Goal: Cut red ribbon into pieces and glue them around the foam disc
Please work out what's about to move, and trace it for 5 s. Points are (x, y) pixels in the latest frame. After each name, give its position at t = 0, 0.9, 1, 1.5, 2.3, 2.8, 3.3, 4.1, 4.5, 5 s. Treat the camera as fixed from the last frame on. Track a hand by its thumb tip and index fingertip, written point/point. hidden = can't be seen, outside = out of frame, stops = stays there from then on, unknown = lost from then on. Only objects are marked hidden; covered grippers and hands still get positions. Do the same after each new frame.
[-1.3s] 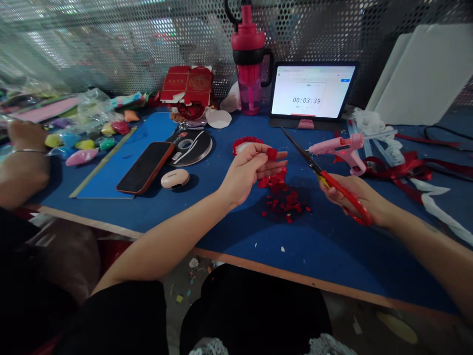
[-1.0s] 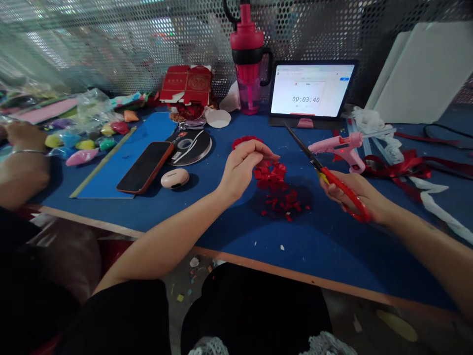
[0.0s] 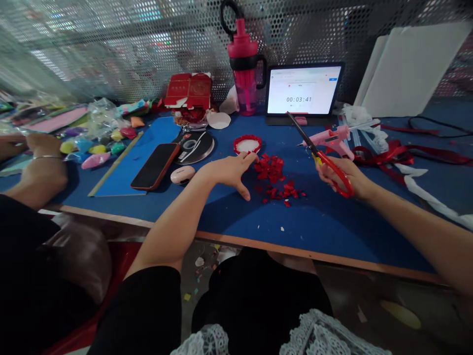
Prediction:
small red ribbon offcuts: (284, 193) (284, 193) (284, 193) (290, 195) (288, 195) (288, 195) (291, 194) (288, 194) (288, 194) (295, 193)
left hand: (251, 198)/(259, 158) (287, 190)/(295, 178) (289, 196)/(298, 182) (287, 196)/(298, 182) (278, 177)/(280, 166) (287, 192)/(284, 185) (286, 202)/(286, 202) (271, 163)/(277, 162) (285, 179)/(282, 179) (291, 200)/(287, 200)

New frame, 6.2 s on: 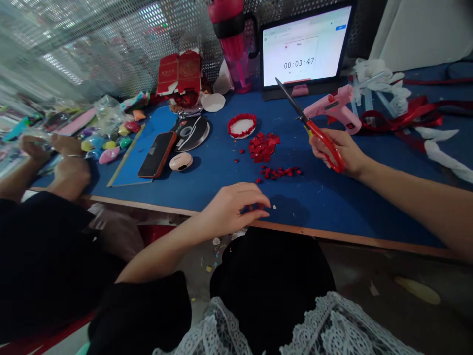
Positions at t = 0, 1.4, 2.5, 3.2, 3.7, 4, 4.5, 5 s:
red and yellow scissors: (309, 125) (307, 130) (306, 128) (335, 107) (337, 107) (338, 109) (330, 117) (328, 117)
folded red ribbon piece: hidden hidden hidden (298, 157) (295, 155) (293, 154) (289, 153) (294, 162)
left hand: (269, 213)/(268, 210) (237, 206)/(235, 203) (266, 156)/(266, 157) (301, 158)/(293, 161) (296, 170)/(296, 167) (301, 184)/(301, 184) (291, 150)/(282, 151) (296, 161)/(286, 159)
right hand: (308, 139)/(314, 146) (305, 145)/(316, 152) (305, 144)/(316, 153) (301, 154)/(322, 142) (301, 149)/(323, 139) (300, 149)/(322, 138) (298, 156)/(316, 148) (298, 163)/(316, 151)

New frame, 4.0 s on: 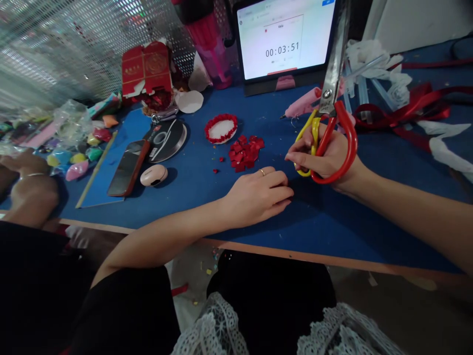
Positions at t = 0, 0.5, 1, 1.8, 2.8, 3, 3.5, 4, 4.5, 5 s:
red and yellow scissors: (327, 110) (318, 121) (314, 122) (303, 128) (315, 123) (313, 123) (313, 124) (327, 117) (321, 124) (315, 124)
folded red ribbon piece: (275, 168) (271, 167) (277, 178) (276, 179) (274, 179) (275, 177) (276, 179) (271, 173) (275, 176) (276, 177)
left hand: (289, 199)/(289, 197) (272, 165)/(263, 164) (279, 178)/(268, 174) (274, 175)/(270, 183) (277, 173)/(268, 184) (273, 169)/(269, 178) (276, 178)/(273, 183) (272, 171)/(264, 178) (276, 183)/(272, 186) (279, 186)/(276, 173)
right hand: (284, 161)/(311, 145) (282, 170)/(303, 158) (282, 179)/(303, 164) (280, 177)/(298, 169) (280, 183)/(302, 165) (279, 180)/(301, 163) (278, 179)/(301, 163) (281, 171)/(307, 159) (280, 181)/(302, 166) (280, 182)/(301, 166)

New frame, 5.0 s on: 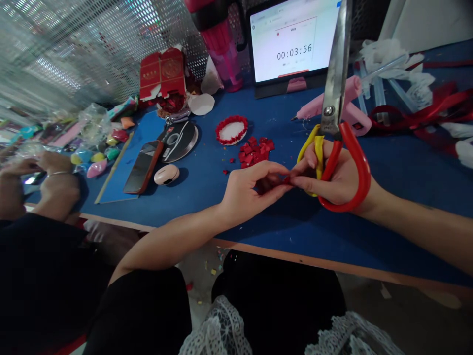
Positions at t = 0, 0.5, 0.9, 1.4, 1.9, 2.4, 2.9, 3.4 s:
red and yellow scissors: (331, 126) (321, 133) (317, 136) (315, 139) (298, 153) (461, 200) outside outside
folded red ribbon piece: (288, 179) (288, 182) (289, 183) (274, 166) (267, 167) (265, 168) (256, 163) (256, 154)
left hand: (291, 188)/(288, 175) (286, 182)/(295, 176) (286, 182)/(290, 183) (276, 169)/(271, 168) (269, 170)/(265, 167) (266, 169)/(264, 169) (256, 157)/(256, 155) (254, 152)/(253, 151)
right hand: (293, 185)/(316, 169) (291, 187)/(310, 170) (291, 183)/(308, 173) (286, 187)/(304, 177) (306, 171)/(313, 158) (470, 219)/outside unknown

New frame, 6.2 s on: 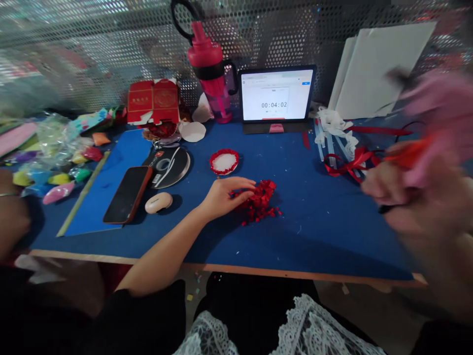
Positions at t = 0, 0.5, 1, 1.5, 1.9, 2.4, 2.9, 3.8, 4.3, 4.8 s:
pink hot glue gun: hidden (318, 178) (314, 180) (322, 175) (323, 175) (326, 174) (326, 180) (329, 177) (327, 177) (325, 182)
white foam disc with red ribbon trim: (224, 162) (224, 162) (224, 162) (224, 162) (224, 162) (224, 162) (224, 162) (227, 160) (252, 223) (250, 227)
pile of red ribbon petals: (259, 195) (258, 194) (259, 195) (255, 195) (255, 198) (246, 187) stops
small red ribbon offcuts: (264, 213) (264, 213) (264, 213) (264, 213) (262, 212) (231, 197) hidden hidden hidden hidden
left hand: (252, 194)/(255, 189) (252, 194)/(250, 189) (251, 196)/(252, 194) (249, 187)/(246, 188) (284, 239)/(283, 242) (264, 210)/(263, 212) (269, 202)/(269, 199) (237, 178)/(223, 145) (265, 295)/(265, 233) outside

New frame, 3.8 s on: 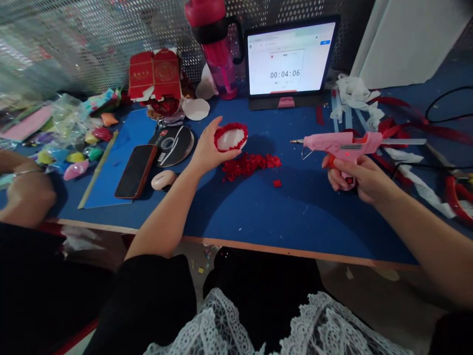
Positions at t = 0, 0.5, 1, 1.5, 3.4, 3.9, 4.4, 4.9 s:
pink hot glue gun: (344, 149) (341, 150) (338, 153) (329, 165) (321, 184) (325, 188) (317, 189) (320, 193)
white foam disc with red ribbon trim: (231, 138) (254, 201) (252, 205) stops
left hand: (241, 157)/(225, 120) (264, 270)/(267, 209) outside (278, 208)/(274, 195) (271, 211)/(272, 196) (270, 212)/(268, 199) stops
right hand: (332, 160)/(326, 167) (328, 159)/(323, 167) (327, 164)/(324, 170) (321, 176)/(320, 183) (314, 197)/(328, 199) (317, 198)/(327, 196) (311, 199)/(325, 196) (318, 203)/(329, 200)

